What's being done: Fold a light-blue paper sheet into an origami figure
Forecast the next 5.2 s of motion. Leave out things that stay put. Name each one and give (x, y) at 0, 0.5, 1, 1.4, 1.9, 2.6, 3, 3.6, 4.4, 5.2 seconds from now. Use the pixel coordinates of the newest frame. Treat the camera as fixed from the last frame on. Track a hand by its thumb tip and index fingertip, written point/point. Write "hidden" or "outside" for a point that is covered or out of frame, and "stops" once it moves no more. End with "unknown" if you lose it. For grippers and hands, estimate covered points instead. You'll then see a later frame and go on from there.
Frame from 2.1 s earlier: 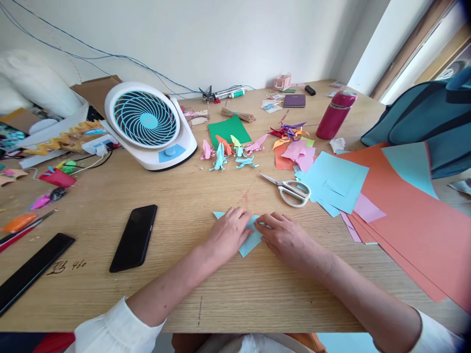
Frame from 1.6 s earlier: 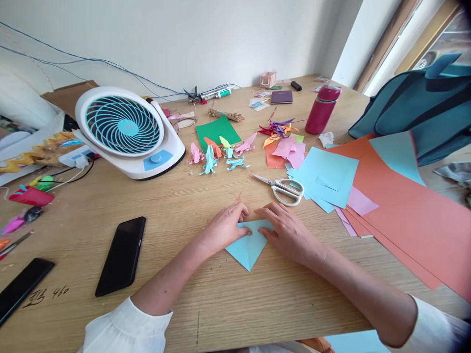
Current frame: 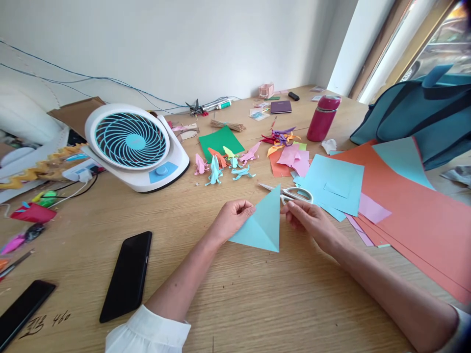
light-blue folded origami paper: (263, 226) (268, 222) (264, 222) (260, 221) (259, 222) (254, 219) stops
left hand: (259, 208)/(254, 217) (258, 207)/(249, 222) (255, 206)/(248, 219) (250, 204)/(244, 217) (251, 204)/(244, 218) (248, 202)/(240, 215) (247, 200)/(238, 213) (251, 200)/(244, 212) (249, 200)/(243, 212) (253, 200)/(242, 212)
right hand: (287, 203)/(283, 217) (270, 235)/(279, 246) (272, 236)/(285, 248) (275, 227)/(293, 247) (279, 214)/(285, 245) (277, 208)/(280, 237) (280, 208)/(283, 231) (278, 209)/(284, 231) (276, 210)/(284, 230) (286, 204)/(277, 226)

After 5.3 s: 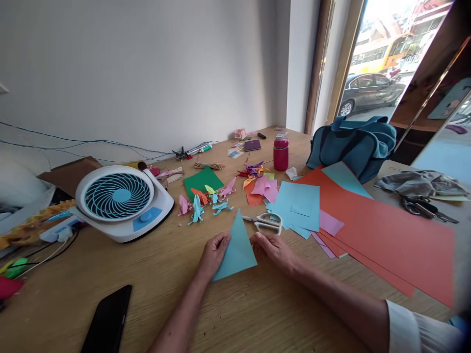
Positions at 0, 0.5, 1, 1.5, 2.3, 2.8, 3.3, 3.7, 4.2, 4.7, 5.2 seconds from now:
light-blue folded origami paper: (237, 251) (243, 263) (245, 266) (247, 268) (249, 270) (248, 271) (245, 276) (247, 281) (246, 278) (244, 278) (243, 289)
left hand: (232, 237)/(225, 250) (235, 247)/(231, 261) (244, 257)/(237, 263) (243, 258)/(235, 267) (236, 255)/(242, 262) (235, 257)/(236, 264) (232, 264)/(234, 267) (243, 281)/(244, 273) (253, 302)/(249, 273) (252, 302)/(239, 267) (251, 316)/(241, 277)
right hand: (254, 234)/(254, 254) (246, 256)/(253, 264) (246, 258)/(255, 264) (246, 257)/(256, 260) (248, 248)/(259, 256) (248, 249)/(257, 256) (253, 253)/(255, 249) (257, 255)/(255, 253) (252, 267)/(249, 267) (258, 293)/(248, 270) (260, 313)/(247, 287)

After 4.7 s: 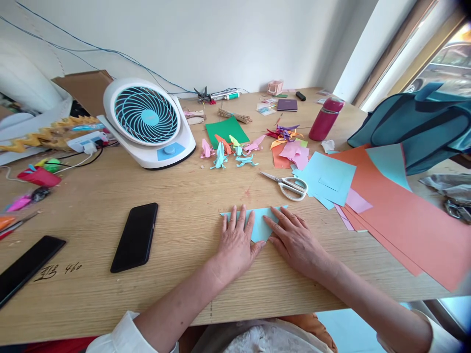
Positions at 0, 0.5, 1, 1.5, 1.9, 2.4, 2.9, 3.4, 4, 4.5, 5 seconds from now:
light-blue folded origami paper: (259, 223) (258, 230) (261, 231) (260, 231) (259, 231) (258, 232) stops
left hand: (262, 241)/(255, 213) (261, 250)/(256, 221) (255, 243)/(256, 227) (251, 232)/(254, 227) (248, 225)/(253, 223) (249, 226)/(254, 221) (249, 227)/(252, 223) (249, 227)/(253, 223) (249, 225)/(253, 222) (249, 226)/(254, 223) (250, 227)/(257, 223)
right hand: (271, 236)/(264, 217) (270, 249)/(262, 229) (284, 214)/(282, 209) (271, 216)/(273, 203) (270, 214)/(272, 208) (267, 222)/(267, 221) (267, 229)/(256, 219) (271, 234)/(254, 226) (272, 239)/(257, 229) (275, 241)/(261, 233) (275, 245)/(259, 233)

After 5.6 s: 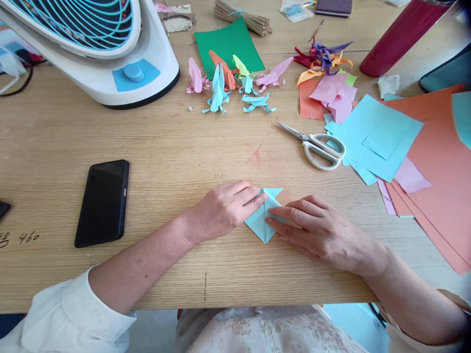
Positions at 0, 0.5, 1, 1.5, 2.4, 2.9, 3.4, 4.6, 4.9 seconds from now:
right hand: (287, 235)/(267, 224) (287, 237)/(268, 227) (285, 245)/(268, 238) (283, 244)/(266, 237) (285, 246)/(267, 238) (283, 245)/(265, 239) (285, 245)/(266, 238) stops

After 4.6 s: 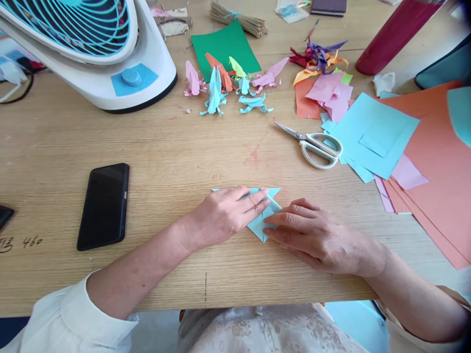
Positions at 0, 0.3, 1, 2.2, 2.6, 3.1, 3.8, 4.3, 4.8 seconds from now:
left hand: (251, 210)/(269, 202) (251, 214)/(269, 204) (256, 218)/(271, 202) (257, 224)/(268, 212) (260, 226)/(268, 215) (269, 230)/(269, 217) (271, 230)/(269, 217) (270, 228)/(269, 216) (268, 226)/(266, 215)
right hand: (286, 243)/(267, 238) (284, 244)/(268, 238) (285, 244)/(270, 241) (284, 252)/(268, 240) (282, 253)/(269, 244) (283, 205)/(272, 201) (283, 209)/(271, 201) (290, 214)/(278, 207) (292, 213)/(278, 206)

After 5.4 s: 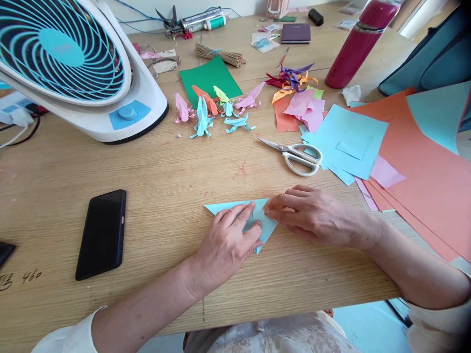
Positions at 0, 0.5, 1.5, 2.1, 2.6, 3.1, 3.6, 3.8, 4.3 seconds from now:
left hand: (259, 238)/(258, 228) (260, 237)/(263, 220) (259, 238)/(263, 219) (259, 239)/(263, 220) (259, 239)/(263, 220) (262, 239)/(260, 215) (263, 240)/(260, 217) stops
right hand: (282, 223)/(270, 220) (286, 225)/(274, 221) (287, 229)/(274, 222) (291, 232)/(281, 228) (291, 232)/(277, 223) (279, 227)/(261, 214) (272, 227)/(262, 215) (271, 227)/(259, 213) (274, 226)/(266, 218)

